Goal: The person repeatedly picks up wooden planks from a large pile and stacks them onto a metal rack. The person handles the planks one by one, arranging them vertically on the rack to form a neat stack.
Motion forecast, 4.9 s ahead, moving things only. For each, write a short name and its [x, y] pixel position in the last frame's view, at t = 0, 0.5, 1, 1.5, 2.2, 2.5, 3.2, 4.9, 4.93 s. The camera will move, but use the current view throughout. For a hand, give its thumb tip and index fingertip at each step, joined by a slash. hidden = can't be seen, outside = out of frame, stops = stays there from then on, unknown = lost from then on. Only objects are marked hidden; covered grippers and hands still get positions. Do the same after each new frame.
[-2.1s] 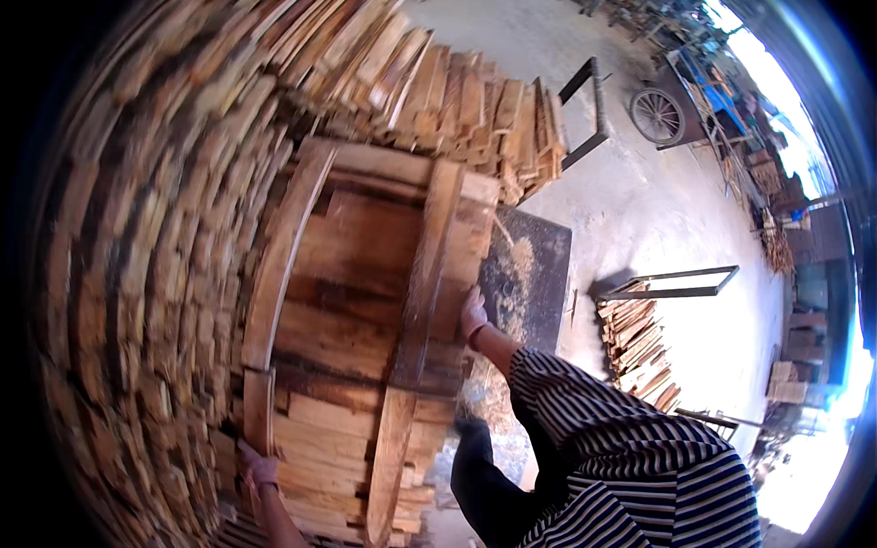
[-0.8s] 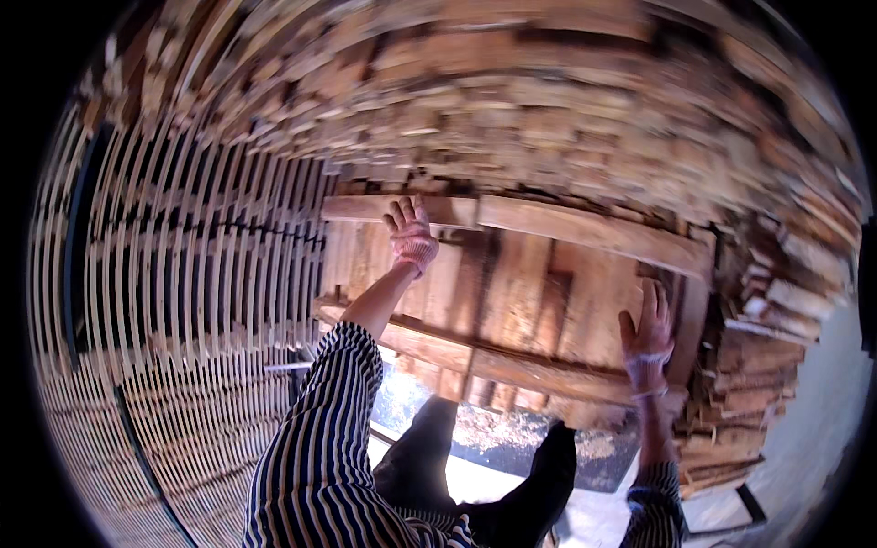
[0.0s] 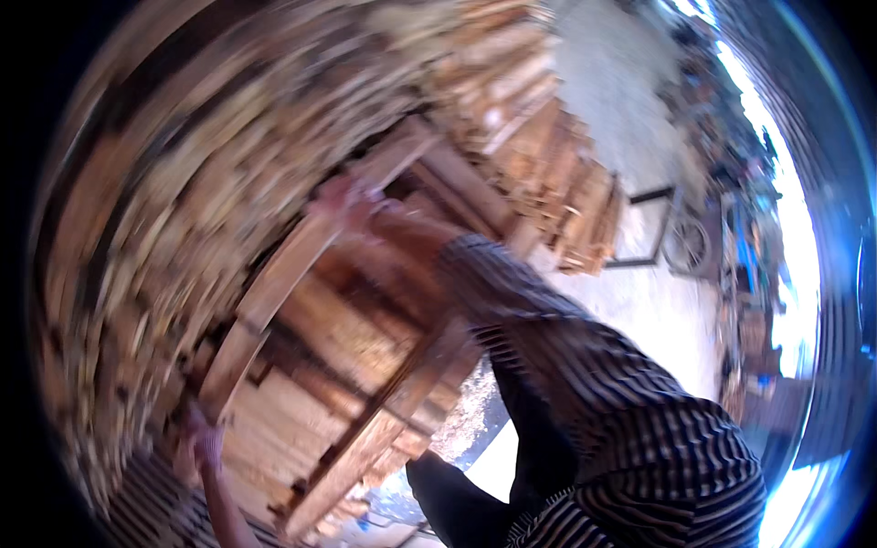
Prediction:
bundle of wooden planks: [586, 216] [586, 216] [586, 216] [593, 217] [588, 219] [589, 225] [568, 292] [207, 413] [215, 426]
left hand: [193, 381]/[182, 368] [354, 316]/[321, 286] [596, 249]/[581, 240] [601, 217]/[582, 228] [594, 210]/[577, 217] [589, 222]/[580, 229] [557, 327]/[554, 324] [303, 525]/[295, 463] [312, 543]/[304, 478]
right hand: [349, 229]/[321, 204] [515, 270]/[527, 231] [619, 235]/[620, 253] [605, 222]/[601, 241] [604, 233]/[589, 237] [599, 240]/[589, 239] [595, 296]/[570, 297] [322, 494]/[262, 395] [336, 513]/[269, 406]

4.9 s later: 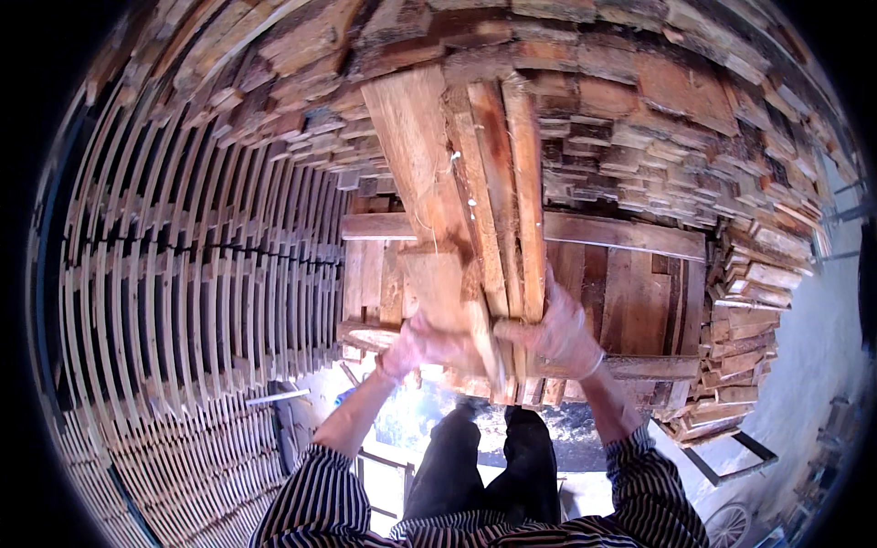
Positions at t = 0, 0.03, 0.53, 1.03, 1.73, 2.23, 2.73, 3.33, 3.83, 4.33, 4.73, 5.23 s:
bundle of wooden planks: [463, 226] [461, 236] [418, 296] [442, 302] hidden hidden hidden hidden hidden hidden hidden hidden
dark knotted wooden plank: hidden hidden hidden [406, 291] [380, 283] [345, 267] [341, 266] [341, 268] [342, 265] [343, 276] stops
long light wooden plank: hidden hidden hidden hidden [466, 293] [475, 291] [475, 291] [474, 295] [479, 293] [366, 276] stops
pair of overlapping wooden planks: hidden hidden hidden [458, 312] [542, 295] [542, 295] [542, 295] [542, 295] [542, 295] [542, 295] [547, 300] [527, 297]
left hand: [425, 334]/[459, 310] [414, 347]/[454, 321] [406, 312]/[400, 300] [435, 343]/[436, 332] [394, 314]/[391, 294] [349, 271]/[354, 267] [361, 285]/[342, 272] [362, 282]/[342, 267] [365, 283]/[344, 268] [353, 276]/[344, 264] [353, 273]/[342, 264] [349, 278]/[347, 271]
right hand: [497, 331]/[524, 260] [493, 346]/[522, 268] [426, 300]/[466, 281] [438, 368]/[476, 320] [448, 315]/[477, 278] [457, 309]/[483, 278] [460, 309]/[484, 279] [389, 318]/[430, 291] [455, 268]/[482, 232] [343, 243]/[381, 222] [529, 325]/[562, 299] [507, 324]/[545, 304]

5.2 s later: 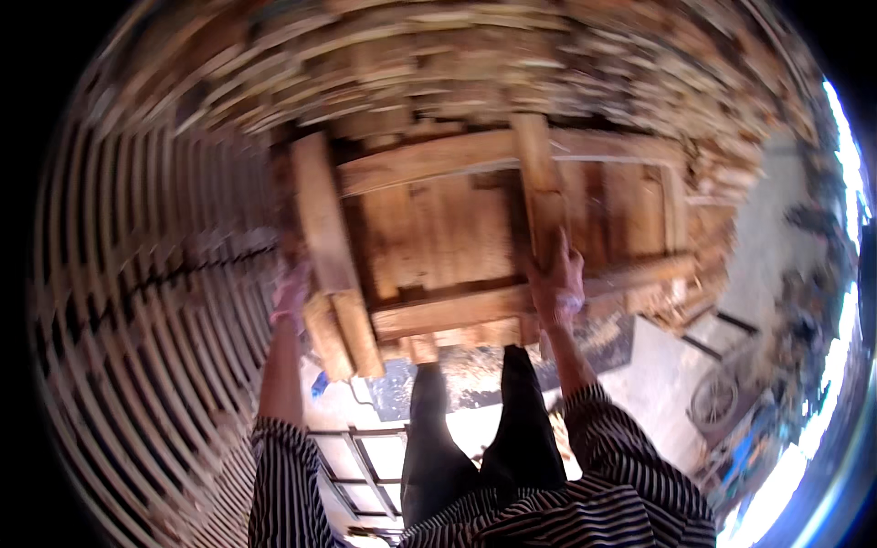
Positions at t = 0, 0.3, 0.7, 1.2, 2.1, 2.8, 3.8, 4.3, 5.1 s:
dark knotted wooden plank: [297, 260] [303, 257] [300, 254] [315, 267] stops
pair of overlapping wooden planks: [545, 226] [381, 238] [365, 256] [355, 257] stops
bundle of wooden planks: hidden hidden hidden [730, 307] [735, 293] [730, 299] [804, 277] [734, 222] [654, 228]
long light wooden plank: hidden hidden hidden hidden hidden hidden [734, 248] [676, 241] [572, 234]
left hand: [304, 261]/[296, 253] [313, 253]/[291, 247] [306, 250]/[295, 236] [354, 227]/[338, 213] [674, 304]/[659, 290] [684, 306]/[675, 305] [735, 264]/[726, 252] [638, 245]/[648, 228] [574, 210]/[569, 206]
right hand: [527, 260]/[563, 229] [370, 276]/[398, 238] [353, 275]/[371, 238] [471, 337]/[484, 306] [706, 278]/[707, 305] [699, 295]/[693, 297] [743, 315]/[728, 278] [652, 249]/[656, 190] [624, 234]/[624, 221]

